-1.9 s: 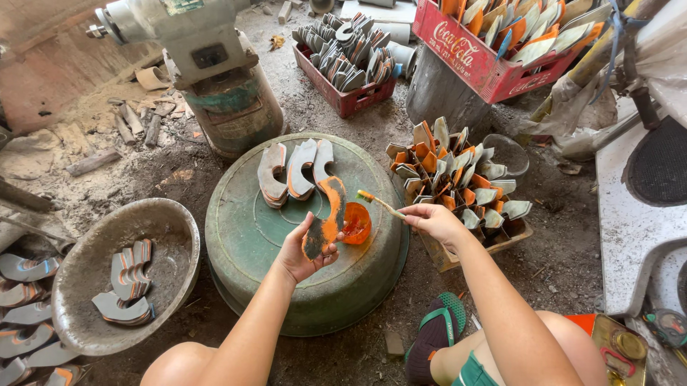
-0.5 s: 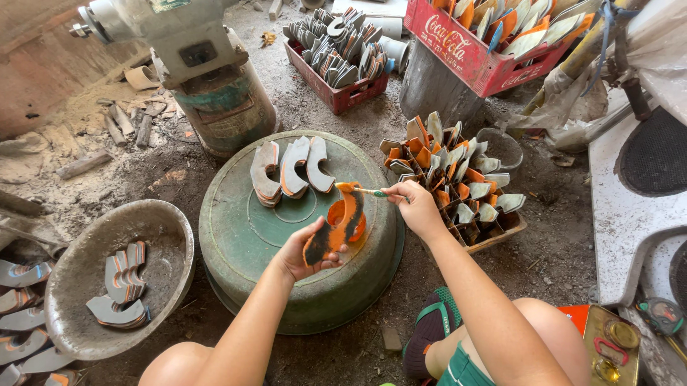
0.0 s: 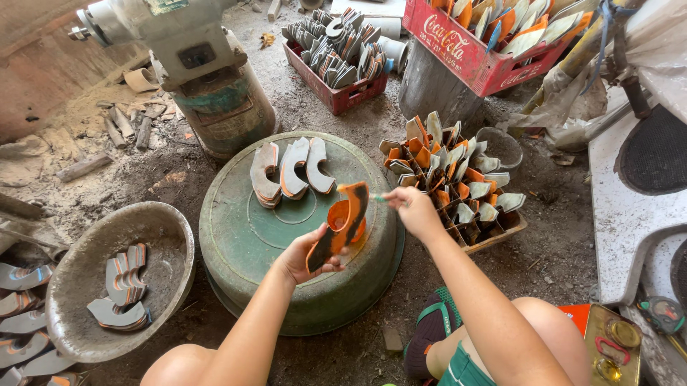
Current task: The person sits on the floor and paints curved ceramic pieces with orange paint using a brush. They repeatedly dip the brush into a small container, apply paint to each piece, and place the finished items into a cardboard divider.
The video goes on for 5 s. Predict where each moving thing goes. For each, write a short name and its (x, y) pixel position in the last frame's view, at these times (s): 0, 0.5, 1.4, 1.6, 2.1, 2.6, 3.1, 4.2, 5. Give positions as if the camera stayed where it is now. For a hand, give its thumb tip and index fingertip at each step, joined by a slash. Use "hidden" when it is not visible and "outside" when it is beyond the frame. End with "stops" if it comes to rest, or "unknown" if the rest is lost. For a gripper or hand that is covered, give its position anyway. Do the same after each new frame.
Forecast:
orange and black curved piece: (343, 228) (329, 214) (329, 216) (323, 216) (321, 212) (325, 212) (329, 218) (314, 207) (306, 202)
green and white toothbrush: (378, 196) (372, 202) (379, 190) (370, 203) (377, 200) (360, 180) (366, 187) (365, 205) (338, 217)
left hand: (318, 220)/(342, 229) (303, 206)/(335, 221) (301, 207)/(332, 222) (296, 206)/(326, 222) (293, 202)/(323, 218) (299, 202)/(327, 217) (305, 208)/(331, 225) (295, 208)/(321, 211) (301, 224)/(311, 199)
right hand: (395, 206)/(383, 200) (388, 207)/(383, 201) (395, 197)/(389, 194) (390, 206)/(383, 206) (393, 208)/(387, 208) (384, 194)/(376, 184) (388, 193)/(382, 189) (384, 206)/(380, 205) (341, 216)/(343, 211)

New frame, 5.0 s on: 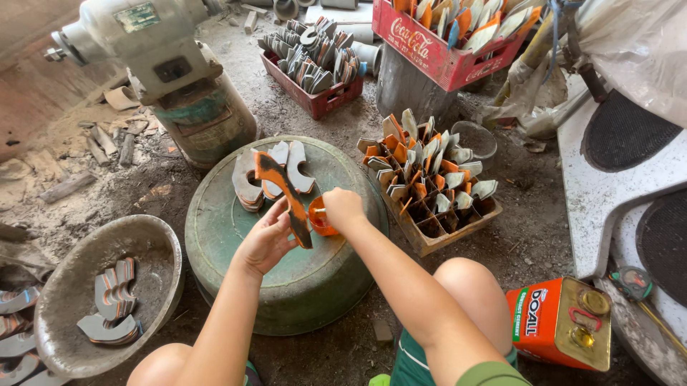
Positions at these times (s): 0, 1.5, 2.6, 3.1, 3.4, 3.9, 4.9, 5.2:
orange and black curved piece: (290, 195) (456, 170) (456, 148) (452, 167) (449, 168) (448, 168) (448, 168) hidden
green and white toothbrush: (325, 211) (361, 191) stops
left hand: (285, 215)/(295, 193) (454, 175)/(461, 171) (447, 209)/(441, 216) (450, 217)/(442, 220) (449, 218)/(441, 219) (451, 217)/(443, 216) (428, 257)/(427, 255) (403, 230)/(401, 224)
right hand: (328, 210)/(329, 204) (470, 195)/(483, 185) (462, 166)/(471, 154) (439, 187)/(452, 174) (435, 186)/(452, 168) (439, 183)/(453, 169) (503, 156)/(508, 153) (453, 177)/(458, 174)

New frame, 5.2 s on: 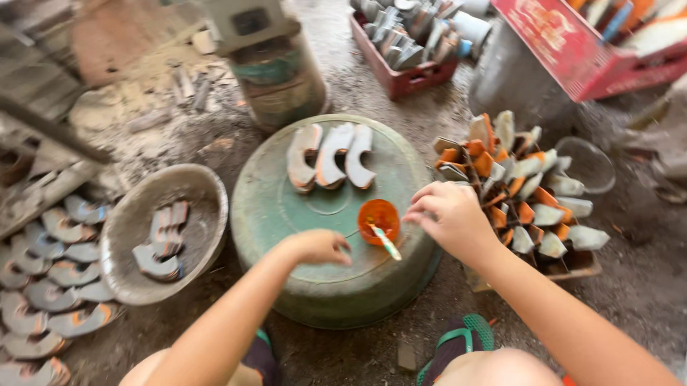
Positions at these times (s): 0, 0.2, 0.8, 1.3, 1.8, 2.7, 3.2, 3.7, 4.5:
gray curved piece: (298, 155) (298, 155) (333, 173) (244, 254) (227, 254) (156, 259) (168, 251) (192, 249) (213, 241)
salmon-orange curved piece: hidden hidden hidden hidden (265, 236) (205, 199) (193, 267) stops
left hand: (348, 264)/(349, 250) (295, 184)/(292, 170) (303, 219)/(294, 210) (246, 215)/(241, 207) (252, 245)/(260, 241) (204, 258)/(194, 236) (213, 250)/(204, 229) (230, 270)/(215, 242) (240, 270)/(247, 239)
right hand: (408, 219)/(416, 213) (368, 236)/(377, 227) (334, 188)/(350, 181) (283, 249)/(281, 254) (257, 247)/(261, 242) (233, 222)/(224, 229) (224, 232)/(222, 222) (232, 205)/(233, 200) (252, 175)/(248, 190)

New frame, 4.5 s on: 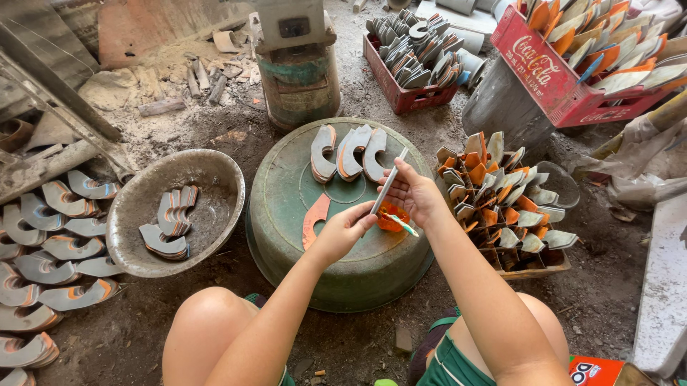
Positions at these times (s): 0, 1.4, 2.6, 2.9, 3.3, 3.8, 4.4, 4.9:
green and white toothbrush: (403, 224) (403, 224) (403, 224) (403, 224) (403, 224) (403, 211) (423, 206) (428, 218)
gray curved piece: (388, 183) (386, 186) (386, 188) (385, 188) (371, 187) (366, 188) (366, 192) (361, 194)
left hand: (376, 219)/(382, 204) (378, 226)/(355, 197) (373, 219)/(360, 189) (372, 220)/(361, 189) (356, 214)/(347, 190) (350, 216)/(341, 192) (350, 219)/(340, 195) (348, 220)/(336, 206)
right hand: (403, 161)/(387, 173) (392, 172)/(387, 170) (386, 178)/(381, 172) (383, 180)/(377, 173) (400, 180)/(406, 182) (415, 216)/(414, 216) (447, 210)/(448, 216) (449, 229)/(441, 238)

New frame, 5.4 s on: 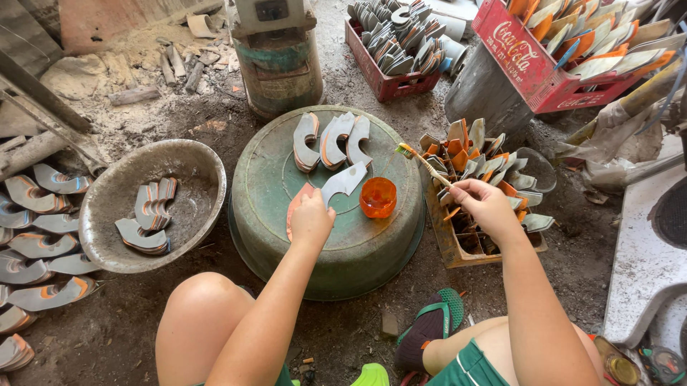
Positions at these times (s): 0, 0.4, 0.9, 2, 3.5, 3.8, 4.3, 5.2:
green and white toothbrush: (429, 168) (425, 182) (429, 173) (390, 199) (392, 195) (404, 186) (419, 180) (426, 161)
gray curved piece: (340, 182) (340, 184) (341, 183) (357, 184) (355, 178) (357, 179) (357, 176) (345, 182)
left hand: (329, 209)/(315, 193) (329, 211)/(317, 202) (331, 210)/(318, 200) (343, 206)/(333, 193) (344, 202)/(333, 188) (345, 203)/(333, 188) (345, 203)/(332, 183) (334, 207)/(318, 191)
right hand: (454, 191)/(449, 191) (440, 198)/(446, 190) (441, 191)/(450, 187) (399, 216)/(404, 220) (404, 211)/(410, 216) (412, 202)/(418, 209) (425, 198)/(427, 206) (439, 180)/(432, 189)

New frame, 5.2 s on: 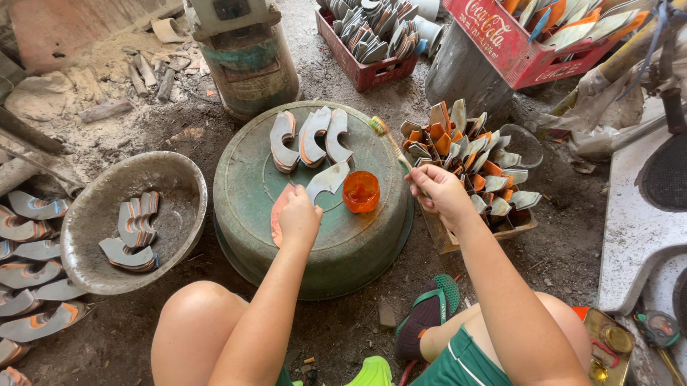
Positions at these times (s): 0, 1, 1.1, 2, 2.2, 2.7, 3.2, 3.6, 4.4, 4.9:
green and white toothbrush: (398, 152) (346, 204) (360, 195) (354, 203) (353, 201) (374, 186) (359, 196) (380, 186) (394, 160) (389, 153)
gray curved piece: (325, 180) (339, 180) (336, 180) (333, 171) (324, 169) (338, 179) (322, 176) (331, 179) (355, 179) (366, 186)
left hand: (316, 207)/(298, 192) (327, 204)/(313, 198) (326, 205)/(312, 199) (325, 196)/(309, 189) (316, 195)/(300, 190) (328, 202)/(314, 196) (314, 201)/(299, 194) (320, 203)/(306, 198) (346, 192)/(358, 190) (346, 197)/(372, 205)
right hand: (415, 170)/(410, 180) (364, 215)/(375, 215) (371, 208)/(380, 210) (371, 210)/(367, 222) (373, 210)/(369, 222) (382, 205)/(390, 206) (375, 210)/(383, 209) (383, 201)/(391, 202) (380, 186)/(377, 187) (387, 190)/(364, 186)

